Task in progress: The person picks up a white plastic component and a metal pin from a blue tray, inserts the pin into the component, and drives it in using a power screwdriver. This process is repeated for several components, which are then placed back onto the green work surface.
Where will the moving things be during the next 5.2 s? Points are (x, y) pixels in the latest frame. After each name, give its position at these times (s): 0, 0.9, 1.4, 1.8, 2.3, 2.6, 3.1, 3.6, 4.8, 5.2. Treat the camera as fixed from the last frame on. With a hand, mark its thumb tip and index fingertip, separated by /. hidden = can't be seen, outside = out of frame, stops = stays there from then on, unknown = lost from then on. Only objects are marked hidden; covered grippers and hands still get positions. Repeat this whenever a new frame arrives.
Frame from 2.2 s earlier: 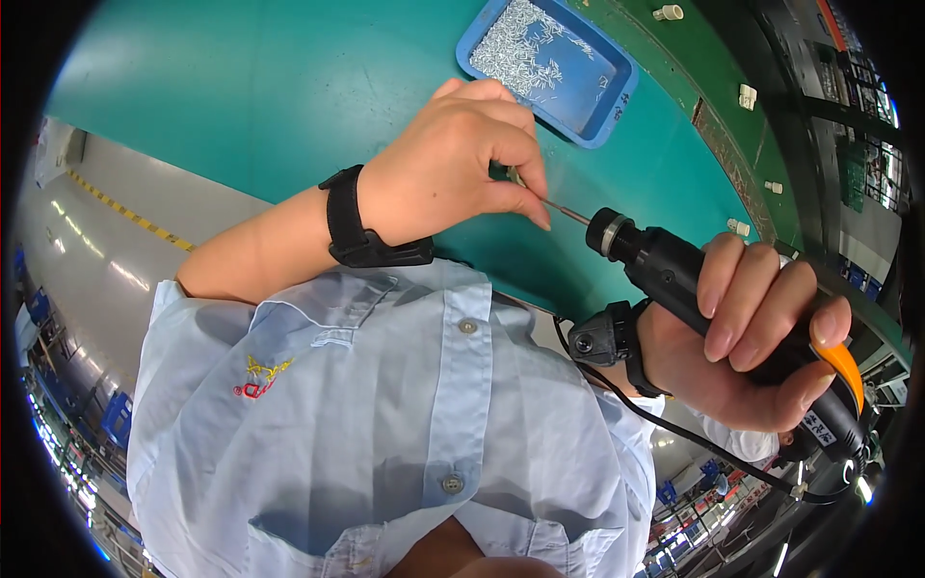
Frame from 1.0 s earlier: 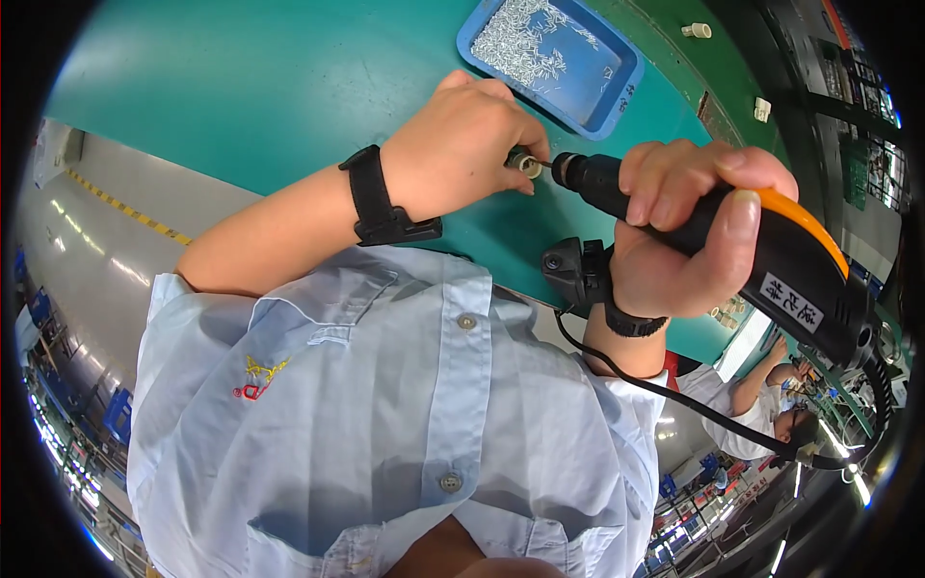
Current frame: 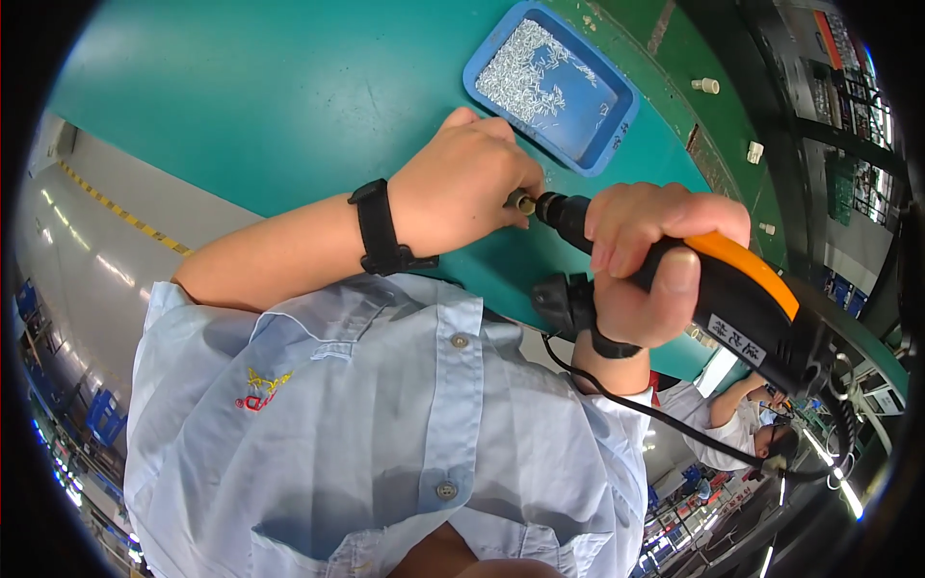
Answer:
black and orange power screwdriver: (679, 275) (750, 265) (755, 290) (742, 298) (728, 305) (727, 313) (707, 320) (694, 305) (718, 260) (722, 182)
white plastic socket component: hidden (503, 183) (503, 183) (503, 183) (503, 183) (513, 174) (470, 166) (472, 172) (477, 182) (486, 181)
left hand: (520, 219)/(528, 201) (566, 158)/(578, 146) (563, 150)/(571, 142) (549, 171)/(551, 161) (489, 202)/(548, 173) (483, 183)/(516, 165) (463, 175)/(476, 157) (476, 196)/(487, 158) (488, 194)/(495, 177) (497, 209)/(511, 171)
right hand: (679, 266)/(685, 214) (819, 280)/(813, 224) (832, 344)/(839, 278) (818, 367)/(828, 298) (794, 353)/(802, 285) (788, 369)/(802, 297) (778, 385)/(786, 313) (773, 365)/(780, 289) (784, 300)/(775, 219) (742, 148)/(720, 121)

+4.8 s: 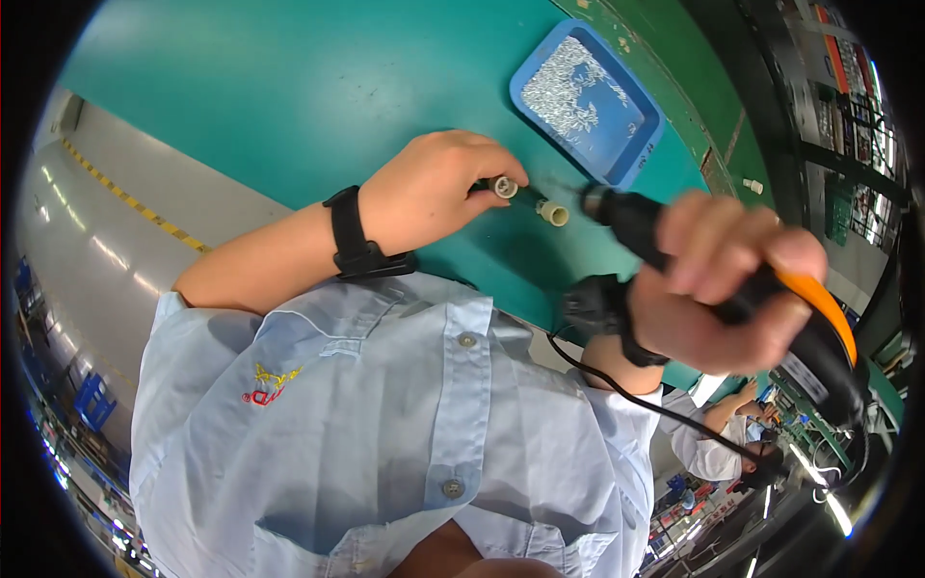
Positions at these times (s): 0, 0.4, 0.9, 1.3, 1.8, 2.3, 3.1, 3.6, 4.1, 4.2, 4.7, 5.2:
black and orange power screwdriver: (734, 282) (736, 208) (732, 341) (715, 322) (696, 261) (673, 267) (702, 322) (712, 330) (706, 280) (697, 272) (675, 259) (667, 243)
left hand: (508, 198)/(517, 183) (518, 215)/(535, 178) (544, 209)/(561, 200) (537, 219)/(550, 194) (505, 197)/(519, 177) (500, 199)/(522, 185) (500, 209)/(507, 194) (523, 227)/(510, 203) (508, 200)/(523, 176) (506, 201)/(524, 178) (506, 197)/(519, 176) (504, 194)/(517, 174)
right hand: (789, 321)/(787, 250) (758, 180)/(739, 152) (793, 426)/(808, 351) (790, 386)/(797, 311) (719, 246)/(700, 190) (689, 244)/(668, 197) (777, 414)/(777, 324) (789, 425)/(796, 347) (754, 296)/(731, 223) (749, 276)/(722, 203) (719, 252)/(688, 193) (694, 208)/(667, 167)

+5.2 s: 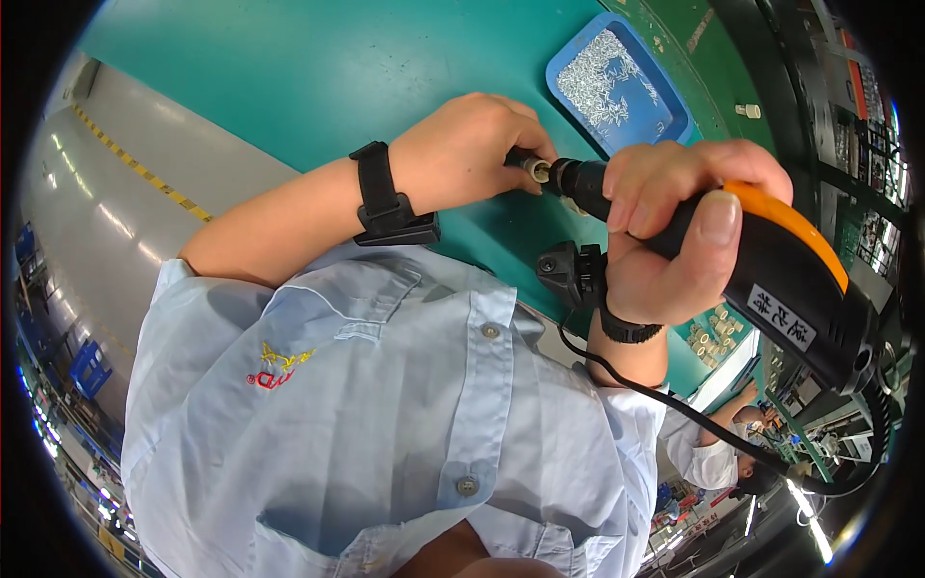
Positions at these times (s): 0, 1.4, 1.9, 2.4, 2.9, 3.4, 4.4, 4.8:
black and orange power screwdriver: (708, 238) (711, 389) (683, 422) (648, 449) (636, 459) (648, 459) (782, 332) (778, 202)
white plastic socket component: (572, 205) outside outside (772, 61) stops
white plastic socket component: (538, 171) outside outside (741, 17) stops
white plastic socket component: hidden hidden (718, 358) (718, 358) (695, 338) (691, 345) (601, 201) (601, 201)
white plastic socket component: hidden hidden (719, 343) (719, 343) (698, 340) (676, 336) (611, 244) (544, 169)
left hand: (528, 181)/(542, 161) outside outside (695, 301)/(731, 297) (666, 321)/(686, 316) (655, 320)/(669, 315) (502, 172)/(527, 147) (522, 207)/(540, 162)
right hand: (738, 205)/(711, 160) (725, 389)/(728, 362) (686, 400)/(687, 382) (649, 427)/(658, 420) (638, 441)/(645, 432) (653, 444)/(660, 435) (803, 362)/(835, 294) (797, 164)/(791, 152)

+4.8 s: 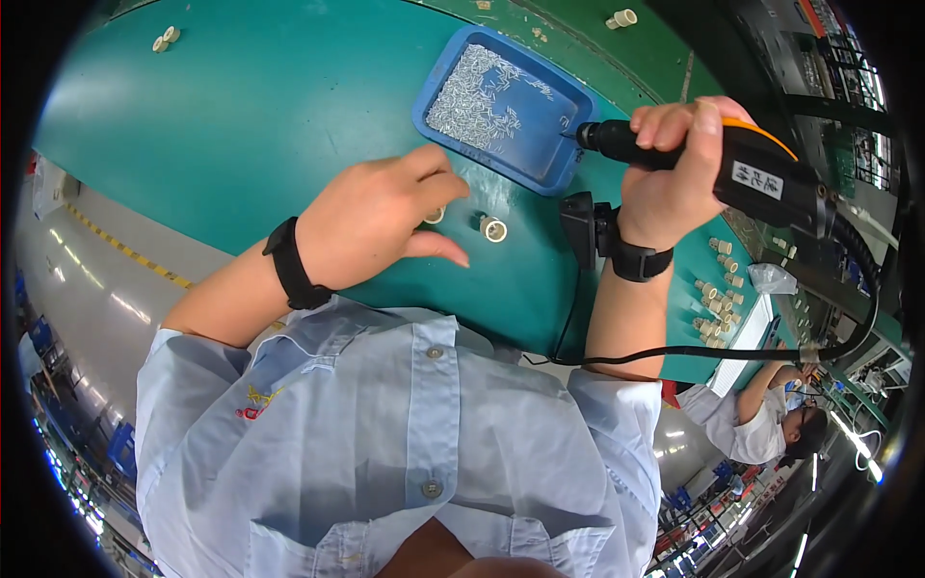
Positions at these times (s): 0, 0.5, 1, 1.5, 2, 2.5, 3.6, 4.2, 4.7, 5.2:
black and orange power screwdriver: (701, 159) (719, 336) (694, 341) (656, 300) (620, 297) (720, 294) (751, 243) (713, 353) (659, 360) (671, 319)
left hand: (451, 242)/(455, 198) (516, 224)/(538, 205) (514, 246)/(528, 220) (490, 230)/(502, 214) (497, 234)/(508, 218) (496, 237)/(508, 225) (558, 123)/(561, 115) (509, 214)/(525, 199) (492, 238)/(490, 227) (500, 222)/(509, 200)
right hand: (709, 109)/(702, 97) (812, 417)/(826, 355) (784, 435)/(797, 347) (714, 314)/(687, 240) (641, 288)/(632, 234) (796, 336)/(783, 265) (810, 239)/(788, 195) (795, 432)/(811, 376) (743, 454)/(755, 386) (753, 367)/(744, 282)

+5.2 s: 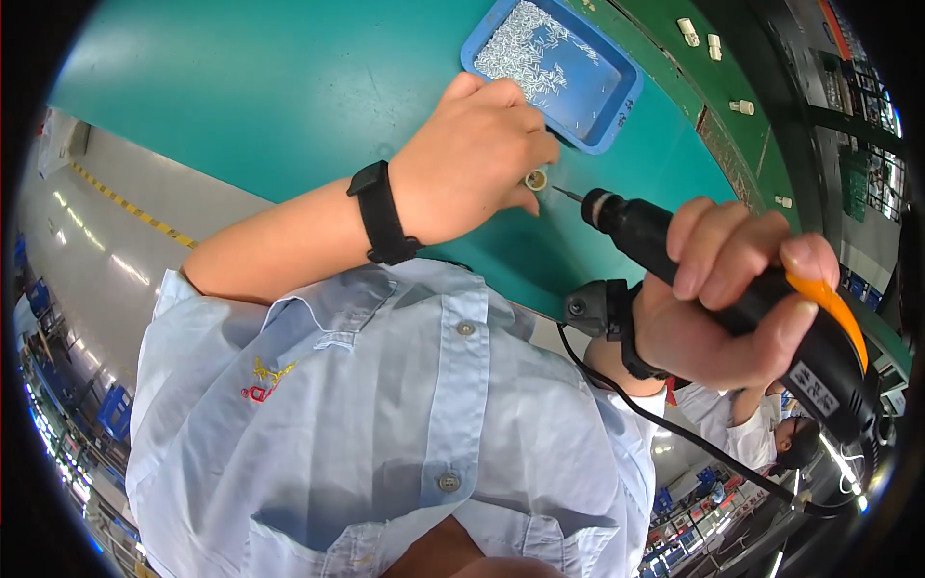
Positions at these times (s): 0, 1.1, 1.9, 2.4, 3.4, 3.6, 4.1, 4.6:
black and orange power screwdriver: (734, 289) (686, 250) (759, 267) (735, 308) (683, 219) (664, 211) (668, 202) (763, 171)
white plastic socket component: (465, 156) (465, 156) (465, 156) (465, 156) (500, 159) (502, 158) (512, 162) (511, 159)
left hand: (533, 187)/(544, 164) (523, 190)/(537, 179) (546, 181)/(565, 155) (533, 193)/(523, 175) (502, 176)/(512, 151) (504, 176)/(513, 151) (514, 180)/(522, 156) (505, 186)/(531, 164)
right hand: (808, 345)/(809, 253) (677, 220)/(667, 176) (834, 313)/(817, 232) (822, 414)/(831, 324) (728, 198)/(693, 123) (692, 195)/(677, 122) (666, 149)/(642, 119) (787, 140)/(764, 113)

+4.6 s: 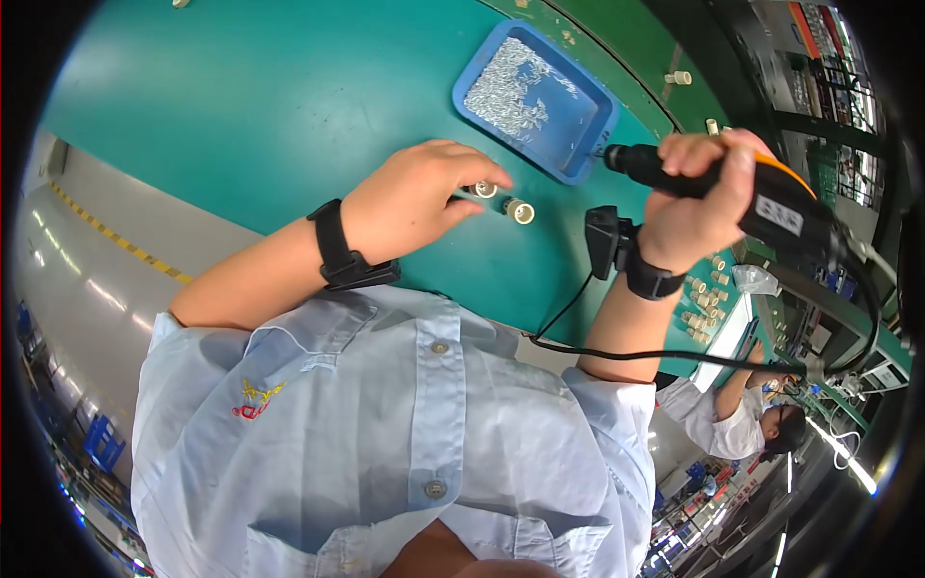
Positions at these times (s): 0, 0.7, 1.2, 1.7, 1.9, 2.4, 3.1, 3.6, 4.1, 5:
black and orange power screwdriver: (723, 185) (711, 310) (682, 270) (666, 226) (652, 229) (658, 247) (681, 280) (671, 238) (655, 221) (706, 357)
white plastic socket component: (519, 211) (519, 211) (519, 211) (519, 211) (519, 211) (519, 211) (519, 211) (519, 211) (519, 211) (527, 170)
left hand: (478, 210)/(503, 188) (510, 209)/(507, 198) (485, 194)/(499, 170) (481, 203)/(495, 175) (480, 205)/(493, 177) (478, 206)/(494, 184) (492, 202)/(492, 189) (480, 204)/(493, 178) (480, 203)/(494, 177) (517, 183)/(515, 151)
right hand: (745, 155)/(724, 131) (791, 380)/(778, 302) (753, 281)/(721, 207) (689, 195)/(654, 149) (680, 201)/(644, 153) (698, 234)/(671, 176) (758, 303)/(735, 227) (717, 212)/(675, 158) (669, 176)/(639, 146) (741, 368)/(736, 332)

